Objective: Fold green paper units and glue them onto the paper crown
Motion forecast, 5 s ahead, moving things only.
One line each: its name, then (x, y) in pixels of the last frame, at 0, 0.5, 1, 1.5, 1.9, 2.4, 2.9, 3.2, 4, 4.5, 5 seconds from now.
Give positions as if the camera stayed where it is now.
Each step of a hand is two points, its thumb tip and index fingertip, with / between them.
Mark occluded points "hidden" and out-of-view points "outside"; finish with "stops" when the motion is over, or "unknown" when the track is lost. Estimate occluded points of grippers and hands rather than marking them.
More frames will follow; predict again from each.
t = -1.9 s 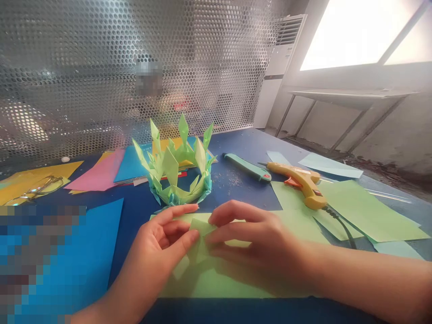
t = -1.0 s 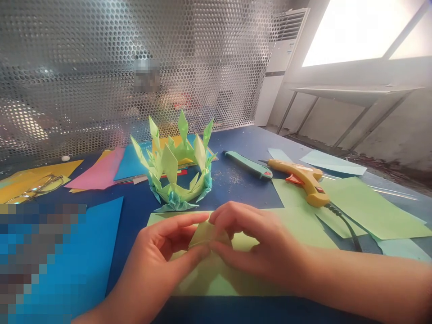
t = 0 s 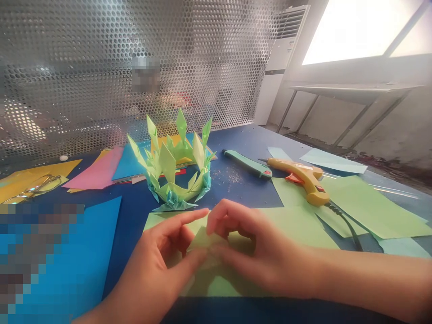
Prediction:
small folded green paper unit: (205, 243) (204, 242) (197, 229) (200, 235) (205, 244) (207, 245) (208, 256) (216, 263) (222, 286) (219, 277) (219, 280)
left hand: (212, 237)/(207, 214) (196, 217)/(185, 193) (196, 217)/(186, 193) (209, 242)/(188, 197) (207, 247)/(191, 212) (205, 250)/(197, 256) (198, 258)/(203, 280) (188, 262)/(203, 283) (186, 273)/(200, 305) (189, 273)/(196, 287) (216, 279)/(212, 269)
right hand: (216, 245)/(214, 239) (223, 241)/(197, 246) (209, 245)/(200, 238) (220, 236)/(207, 241) (212, 244)/(215, 250) (214, 243)/(216, 250) (212, 263)/(209, 238) (211, 272)/(208, 240) (217, 300)/(221, 278) (216, 277)/(225, 273) (218, 278)/(224, 273)

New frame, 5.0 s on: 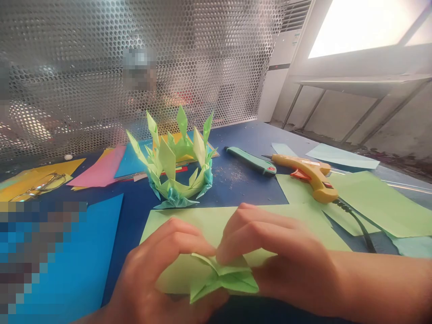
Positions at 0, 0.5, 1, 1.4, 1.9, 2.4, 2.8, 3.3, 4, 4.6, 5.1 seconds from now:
small folded green paper unit: (220, 278) (214, 277) (219, 292) (218, 302) (220, 300) (209, 271) (209, 263) (208, 255) (206, 250) stops
left hand: (217, 277)/(213, 266) (200, 264)/(205, 259) outside/(238, 261) (225, 309)/(215, 307) (217, 291)/(221, 298) (212, 265)/(211, 272) (207, 263)/(200, 265) (199, 256)/(205, 265) (206, 250)/(195, 272) (219, 250)/(216, 250) (211, 236)/(204, 257)
right hand: (219, 276)/(226, 271) (245, 283)/(214, 275) (228, 290)/(229, 283) (226, 308)/(228, 300) (220, 295)/(236, 302) (216, 294)/(214, 272) (221, 267)/(218, 279) (222, 259)/(208, 261) (217, 248)/(214, 247) (220, 239)/(211, 241) (222, 235)/(206, 230)

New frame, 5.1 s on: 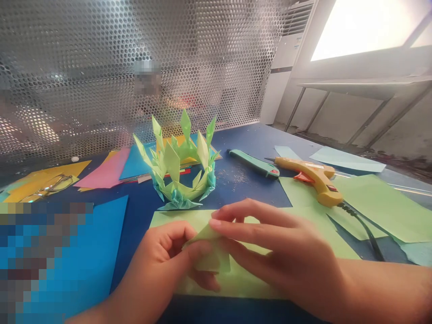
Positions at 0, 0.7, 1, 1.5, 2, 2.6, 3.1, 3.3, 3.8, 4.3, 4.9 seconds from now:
small folded green paper unit: (211, 248) (210, 247) (209, 249) (213, 248) (208, 247) (211, 240) (208, 234) (207, 229) (208, 227) (208, 226) (212, 233)
left hand: (214, 238)/(208, 258) (219, 241)/(210, 259) (211, 227)/(206, 257) (219, 239)/(211, 266) (214, 227)/(208, 259) (217, 239)/(208, 262) (212, 224)/(187, 240) (210, 221)/(188, 219) (206, 226)/(209, 219) (205, 238)/(214, 224) (212, 248)/(217, 246)
right hand: (225, 237)/(210, 231) (225, 240)/(213, 253) (225, 239)/(211, 248) (221, 235)/(223, 247) (220, 251)/(217, 257) (215, 239)/(224, 240) (215, 260)/(214, 260) (216, 257)/(215, 258) (213, 242)/(211, 244) (222, 231)/(226, 246) (225, 240)/(235, 242)

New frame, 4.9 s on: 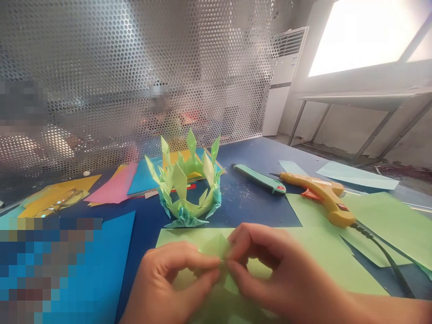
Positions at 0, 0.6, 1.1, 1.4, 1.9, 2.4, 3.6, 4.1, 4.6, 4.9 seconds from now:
small folded green paper unit: (219, 256) (215, 264) (210, 263) (211, 260) (212, 257) (214, 256) (214, 254) (208, 248) (213, 256) (222, 273)
left hand: (219, 272)/(224, 271) (229, 272)/(203, 257) (224, 254)/(206, 249) (225, 255)/(208, 249) (234, 275)/(211, 230) (227, 258)/(212, 239) (216, 264)/(219, 273) (206, 250)/(206, 253) (233, 264)/(229, 257) (226, 251)/(230, 253)
right hand: (232, 264)/(242, 267) (224, 263)/(234, 265) (226, 282)/(225, 302) (222, 268)/(224, 287) (221, 272)/(216, 284) (225, 272)/(223, 289) (222, 265)/(228, 270) (228, 268)/(203, 247) (232, 253)/(215, 262) (230, 251)/(218, 270)

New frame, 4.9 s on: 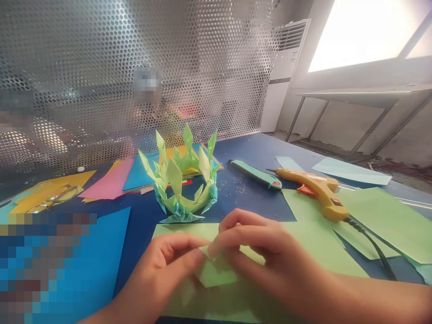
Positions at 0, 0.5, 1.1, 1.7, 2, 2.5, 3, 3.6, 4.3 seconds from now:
small folded green paper unit: (216, 268) (215, 274) (216, 285) (218, 284) (213, 273) (210, 274) (210, 266) (214, 267) (204, 249)
left hand: (220, 246)/(225, 248) (221, 253)/(224, 256) (220, 253)/(201, 283) (218, 266)/(205, 295) (225, 278)/(209, 285) (222, 280)/(206, 288) (224, 271)/(210, 281) (227, 264)/(213, 267) (202, 233)/(189, 250)
right hand: (224, 246)/(212, 265) (234, 253)/(218, 277) (236, 276)/(219, 303) (215, 266)/(243, 285) (218, 269)/(243, 285) (217, 265)/(242, 286) (211, 279)/(218, 274) (225, 261)/(212, 251) (218, 259)/(215, 270)

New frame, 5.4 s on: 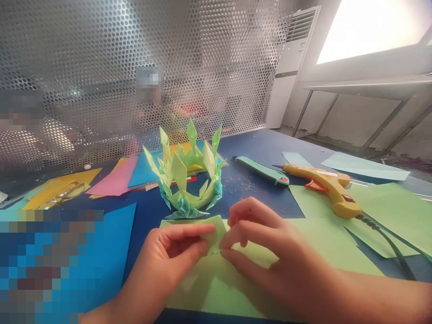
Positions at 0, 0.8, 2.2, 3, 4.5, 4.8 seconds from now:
small folded green paper unit: (213, 235) (219, 239) (216, 235) (211, 244) (215, 248) (213, 245)
left hand: (216, 241)/(215, 229) (222, 263)/(232, 241) (212, 261)/(225, 233) (216, 239)/(206, 218) (231, 256)/(211, 245) (233, 255)/(214, 244)
right hand: (229, 241)/(228, 254) (230, 245)/(246, 266) (221, 242)/(238, 240) (224, 245)/(217, 255) (231, 256)/(238, 265) (230, 254)/(232, 257)

